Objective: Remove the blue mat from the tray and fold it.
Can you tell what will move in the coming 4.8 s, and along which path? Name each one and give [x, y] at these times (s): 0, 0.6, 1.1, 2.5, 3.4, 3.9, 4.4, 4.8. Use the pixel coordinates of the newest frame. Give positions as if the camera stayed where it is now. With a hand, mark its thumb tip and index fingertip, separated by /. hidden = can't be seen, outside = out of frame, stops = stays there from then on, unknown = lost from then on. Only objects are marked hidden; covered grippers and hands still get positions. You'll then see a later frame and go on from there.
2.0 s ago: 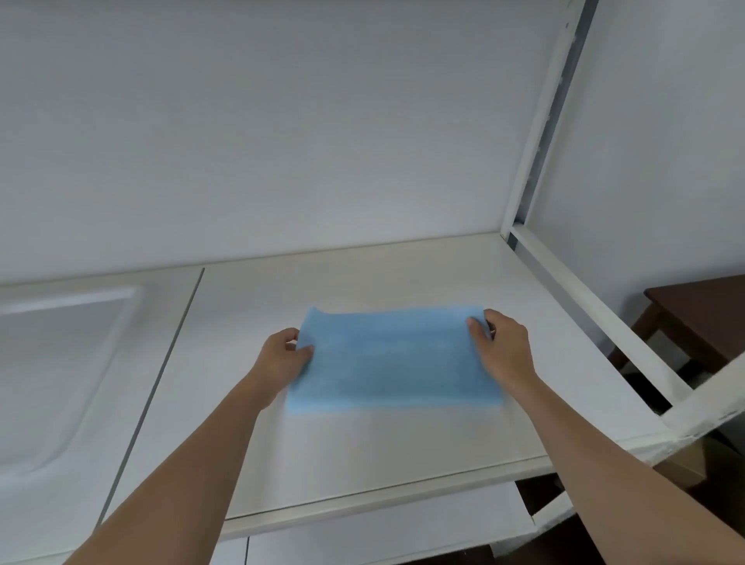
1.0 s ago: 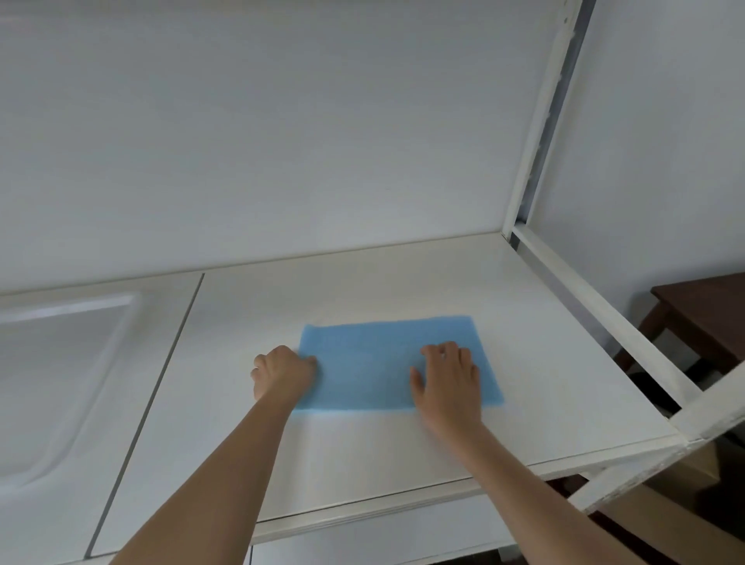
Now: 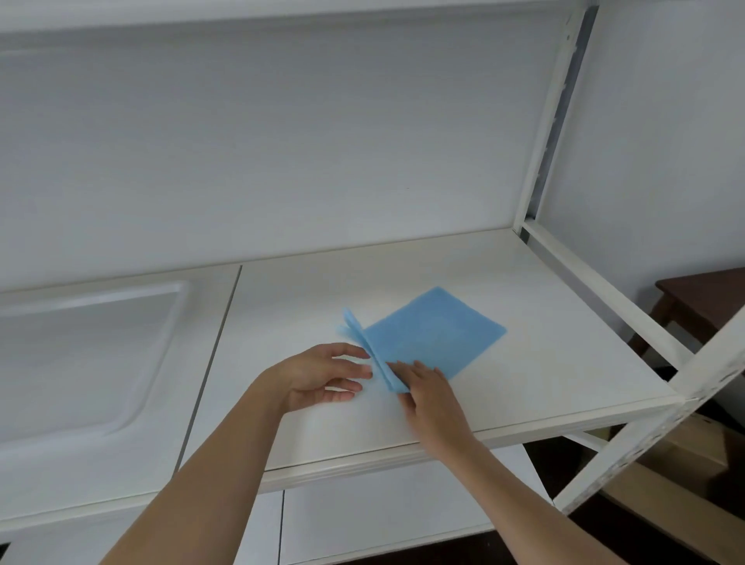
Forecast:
blue mat: [421, 339] [418, 372] [423, 368] [437, 347] [404, 376] [402, 423] [399, 425] [395, 402]
left hand: [370, 374]/[371, 365] [369, 409]/[360, 394] [377, 374]/[387, 373] [413, 361]/[405, 346] [335, 403]/[369, 376] [350, 485]/[367, 415] [350, 436]/[365, 426] [349, 391]/[333, 411]
right hand: [399, 386]/[388, 366] [440, 404]/[432, 418] [456, 357]/[455, 370] [468, 332]/[460, 313] [467, 389]/[432, 376] [464, 464]/[439, 417] [465, 449]/[446, 423] [447, 388]/[454, 409]

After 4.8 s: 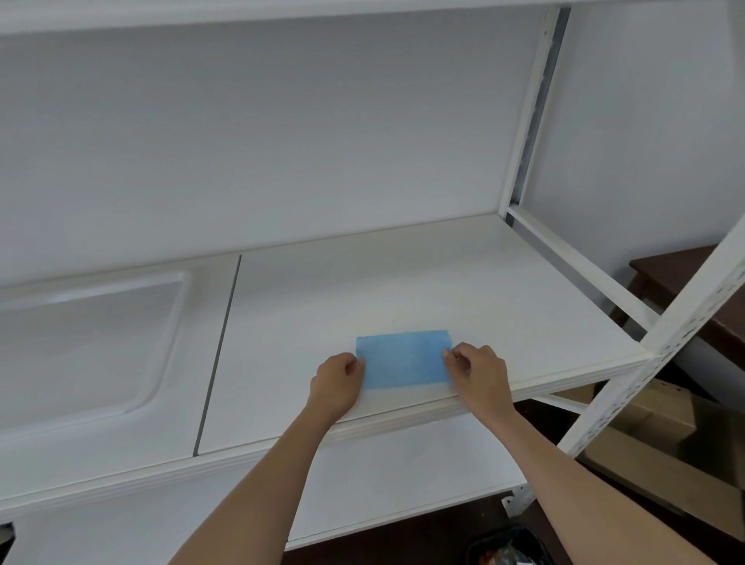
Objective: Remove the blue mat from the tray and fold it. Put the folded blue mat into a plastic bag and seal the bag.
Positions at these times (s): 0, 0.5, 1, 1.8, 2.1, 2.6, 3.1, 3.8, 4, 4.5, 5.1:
blue mat: [404, 359] [404, 357] [380, 324] [370, 325] stops
clear plastic zip bag: hidden hidden hidden outside outside outside outside outside outside outside [72, 335]
left hand: [358, 359]/[346, 376] [385, 362]/[388, 339] [365, 340]/[346, 315] outside outside outside outside outside outside outside outside
right hand: [446, 353]/[454, 371] [423, 355]/[424, 351] [406, 326]/[400, 313] [101, 387]/[95, 368] outside outside outside outside outside outside [131, 356]/[173, 358]

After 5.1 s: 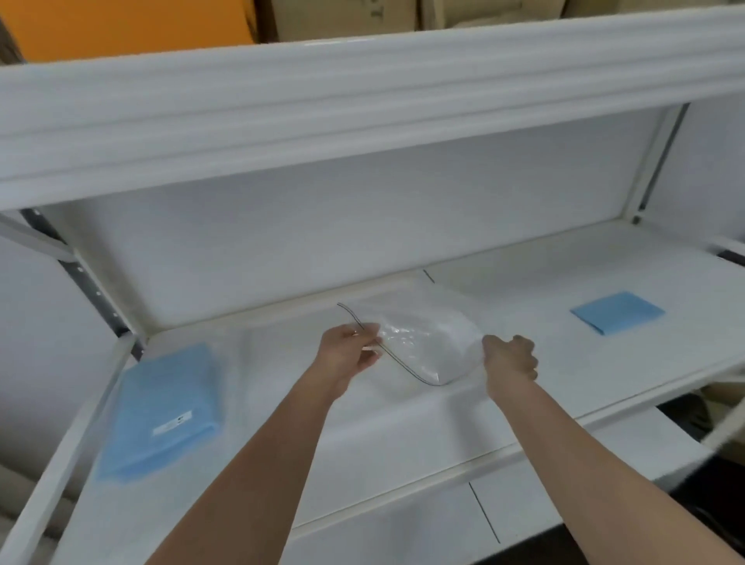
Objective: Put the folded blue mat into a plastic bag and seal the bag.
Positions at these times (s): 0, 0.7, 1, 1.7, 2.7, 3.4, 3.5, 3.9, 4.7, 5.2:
blue mat: [617, 312] [617, 312] [617, 312] [617, 312] [608, 317] [619, 322] [621, 324] [635, 330] [650, 318] [628, 300]
clear plastic zip bag: [419, 334] [503, 318] [503, 290] [560, 270] [560, 261] [528, 281] [523, 281] [523, 284] [552, 289] [578, 284]
left hand: [378, 329]/[380, 329] [523, 284]/[521, 275] [538, 234]/[536, 232] [544, 244]/[548, 237] [570, 303]/[585, 276] [546, 314]/[546, 299] [546, 315]/[542, 302] [541, 328]/[539, 308] [578, 323]/[566, 288] [596, 313]/[586, 275]
right hand: [485, 346]/[502, 347] [525, 265]/[515, 273] [532, 237]/[523, 243] [606, 248]/[601, 243] [617, 306]/[601, 291] [624, 317]/[618, 307] [626, 320]/[622, 311] [636, 323]/[633, 322] [647, 306]/[632, 306] [632, 291]/[620, 284]

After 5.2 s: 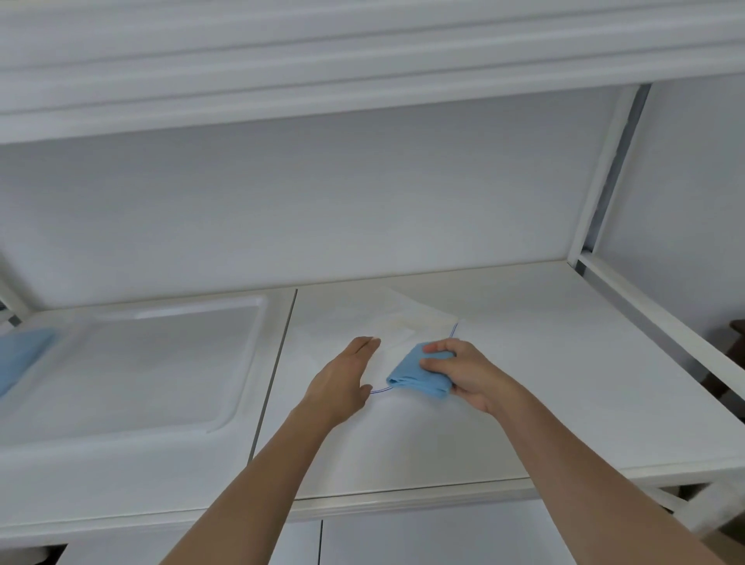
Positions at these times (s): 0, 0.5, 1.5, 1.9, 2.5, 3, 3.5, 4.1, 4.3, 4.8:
blue mat: [424, 370] [389, 350] [362, 341] [367, 339] [367, 339] [367, 339] [369, 342] [371, 345] [374, 347] [376, 349]
clear plastic zip bag: [387, 338] [381, 347] [366, 356] [367, 353] [369, 354] [370, 350] [368, 350] [368, 355] stops
left hand: [370, 379]/[376, 331] [353, 392]/[372, 344] [363, 370]/[364, 348] [368, 394]/[362, 365] [445, 406]/[448, 379] [417, 404]/[419, 405] [429, 387]/[429, 387] [426, 371]/[425, 374] [418, 374]/[409, 377] [415, 377]/[407, 378]
right hand: [419, 361]/[421, 348] [380, 358]/[379, 346] [391, 350]/[386, 343] [436, 375]/[423, 359] [462, 380]/[461, 370] [462, 387]/[452, 376] [446, 378]/[446, 375] [450, 376]/[449, 379] [459, 363]/[457, 368] [445, 369]/[444, 376]

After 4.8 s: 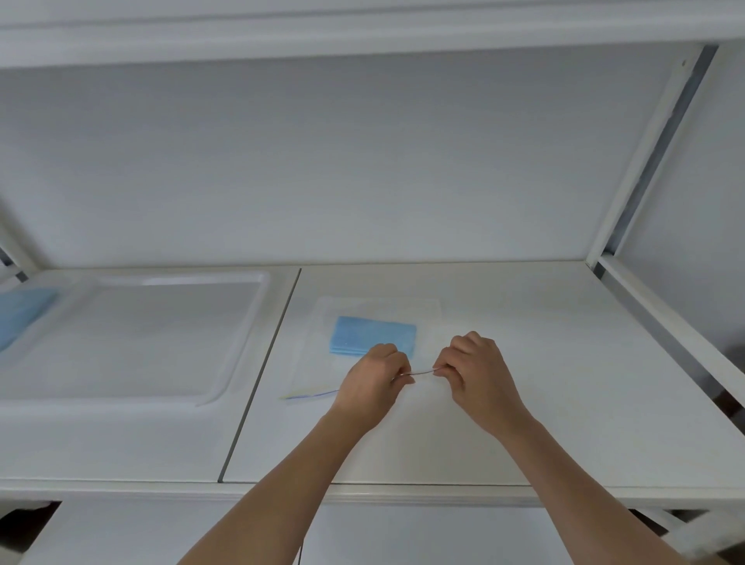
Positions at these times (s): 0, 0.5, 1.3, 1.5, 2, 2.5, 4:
clear plastic zip bag: [370, 345] [373, 344] [382, 342] [385, 342] [387, 347] [380, 348] [378, 349]
left hand: [411, 371]/[403, 371] [410, 373]/[397, 374] [393, 386]/[384, 378] [361, 392]/[358, 389] [327, 403]/[325, 401] [324, 404]/[327, 401] [355, 414]/[357, 397]
right hand: [444, 366]/[442, 372] [440, 374]/[441, 365] [431, 376]/[434, 375] [441, 384]/[445, 355] [377, 399]/[377, 384] [331, 401]/[337, 401] [380, 403]/[385, 403]

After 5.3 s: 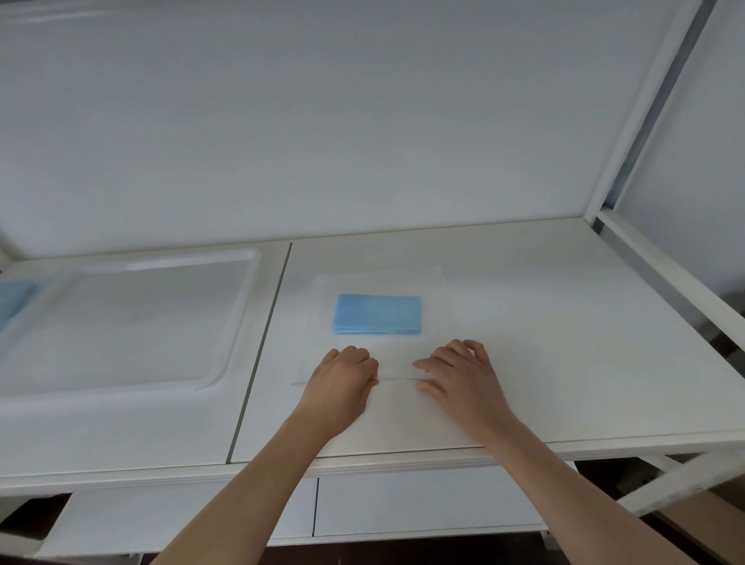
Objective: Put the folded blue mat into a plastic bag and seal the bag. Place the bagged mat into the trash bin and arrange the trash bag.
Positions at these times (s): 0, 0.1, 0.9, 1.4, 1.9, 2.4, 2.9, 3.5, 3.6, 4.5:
blue mat: [377, 315] [377, 314] [383, 320] [403, 355] [402, 356] [405, 358] [424, 447] outside outside outside
clear plastic zip bag: [377, 324] [377, 323] [386, 330] [403, 349] [398, 344] [407, 353] [420, 441] outside outside outside
left hand: [368, 390]/[367, 390] [370, 389]/[369, 386] [357, 394]/[362, 373] [325, 361]/[325, 377] [333, 338]/[332, 353] [326, 338]/[329, 359] [375, 440]/[385, 449] outside outside outside
right hand: [418, 381]/[419, 373] [434, 374]/[434, 376] [474, 368]/[465, 369] [496, 335]/[485, 349] [462, 318]/[463, 300] [422, 369]/[394, 348] [461, 460]/[432, 441] outside outside outside

